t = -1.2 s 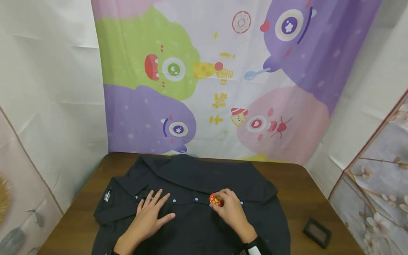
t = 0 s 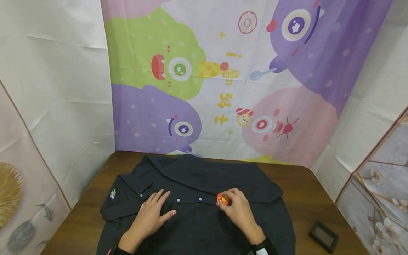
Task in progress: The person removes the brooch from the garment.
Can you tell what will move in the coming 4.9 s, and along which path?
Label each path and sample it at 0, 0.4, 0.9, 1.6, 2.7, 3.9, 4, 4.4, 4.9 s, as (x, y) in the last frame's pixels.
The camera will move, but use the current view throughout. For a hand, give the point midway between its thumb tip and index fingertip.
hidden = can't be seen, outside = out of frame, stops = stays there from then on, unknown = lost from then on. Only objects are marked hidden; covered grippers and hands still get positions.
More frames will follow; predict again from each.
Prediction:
round red and yellow brooch: (223, 199) (226, 200) (229, 201) (235, 202) (245, 200) (262, 202) (264, 201) (269, 199) (278, 202)
left hand: (173, 197) (171, 204) (170, 213) (167, 218) stops
right hand: (216, 196) (219, 197) (221, 198) (227, 199) (237, 197) (253, 198) (256, 198) (260, 195) (268, 196)

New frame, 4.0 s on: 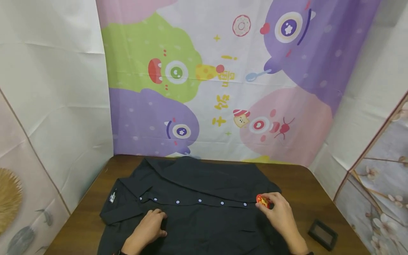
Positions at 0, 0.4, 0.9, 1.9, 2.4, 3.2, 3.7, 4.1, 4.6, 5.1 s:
round red and yellow brooch: (263, 200) (267, 198) (276, 201) (295, 205) (304, 209) (321, 214) (324, 220) (324, 223) (324, 226) (322, 228)
right hand: (254, 197) (258, 194) (266, 195) (283, 200) (292, 203) (309, 207) (313, 213) (314, 216) (312, 219) (309, 222)

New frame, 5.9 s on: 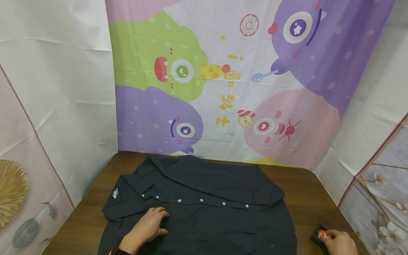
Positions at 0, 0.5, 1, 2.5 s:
right hand: (312, 228) (313, 228) (313, 225) (309, 219)

